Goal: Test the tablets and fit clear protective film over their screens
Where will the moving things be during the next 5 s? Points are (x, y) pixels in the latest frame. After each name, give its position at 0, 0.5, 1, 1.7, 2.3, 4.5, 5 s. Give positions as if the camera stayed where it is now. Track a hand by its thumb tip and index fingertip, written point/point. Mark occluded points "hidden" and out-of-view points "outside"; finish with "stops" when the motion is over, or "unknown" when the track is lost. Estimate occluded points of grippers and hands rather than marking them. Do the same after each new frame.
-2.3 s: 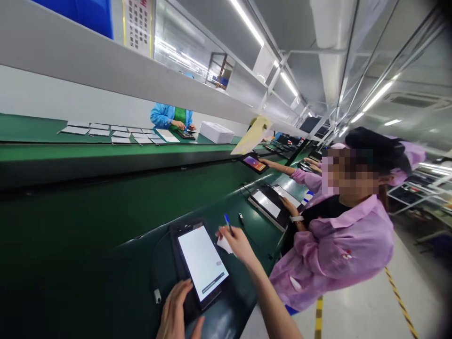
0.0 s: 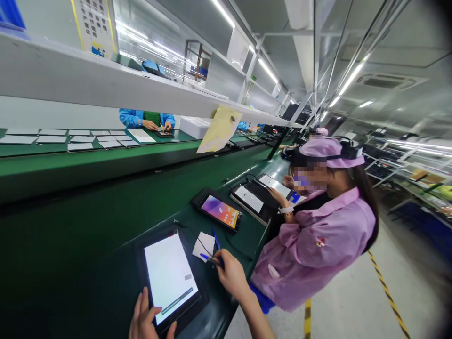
black tablet with colorful home screen: (220, 211) (220, 211) (225, 211) (183, 295) outside outside outside
black tablet with colorful home screen: (8, 260) (8, 260) (8, 260) (8, 260) (8, 260) hidden outside
blue-capped pen: (211, 260) (236, 195) (248, 188) (231, 269) outside (233, 324) outside
right hand: (219, 262)/(215, 262) (233, 199)/(233, 200) (240, 195)/(236, 201) (213, 284)/(208, 271) outside (224, 318)/(218, 326) (195, 326)/(191, 336)

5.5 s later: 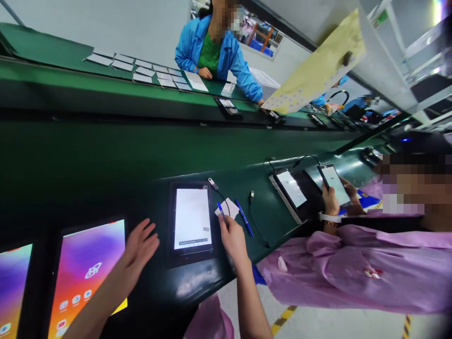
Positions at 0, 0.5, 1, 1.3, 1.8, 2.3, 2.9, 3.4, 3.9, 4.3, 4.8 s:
black tablet in a case: (192, 219) (190, 231) (185, 259) (183, 268) (182, 268) (189, 266) (191, 272) (190, 272) (186, 275) stops
blue-capped pen: (223, 216) (206, 197) stops
left hand: (151, 235)/(146, 219) (168, 234)/(166, 230) (164, 249)/(159, 241) (158, 259)/(154, 249) (159, 255)/(154, 248) (158, 261)/(153, 252) (149, 279)/(145, 262) (159, 265)/(150, 254) unknown
right hand: (221, 216)/(216, 219) (216, 219)/(213, 216) (214, 251)/(204, 250) (220, 231)/(211, 229) (192, 326)/(187, 337) (227, 246)/(214, 238) (229, 271)/(220, 254) (229, 261)/(233, 235) (223, 275)/(219, 246) (207, 297)/(195, 271) (209, 308)/(196, 282)

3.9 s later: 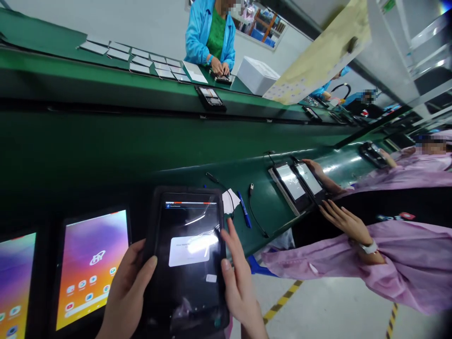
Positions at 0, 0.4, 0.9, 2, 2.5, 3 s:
black tablet in a case: (188, 261) (187, 262) (186, 261) (200, 266) (192, 259) (193, 256)
right hand: (223, 260)/(220, 234) (208, 281)/(196, 256) (211, 290)/(198, 266) (265, 278)/(246, 242) (217, 297)/(226, 237) (204, 293)/(225, 235)

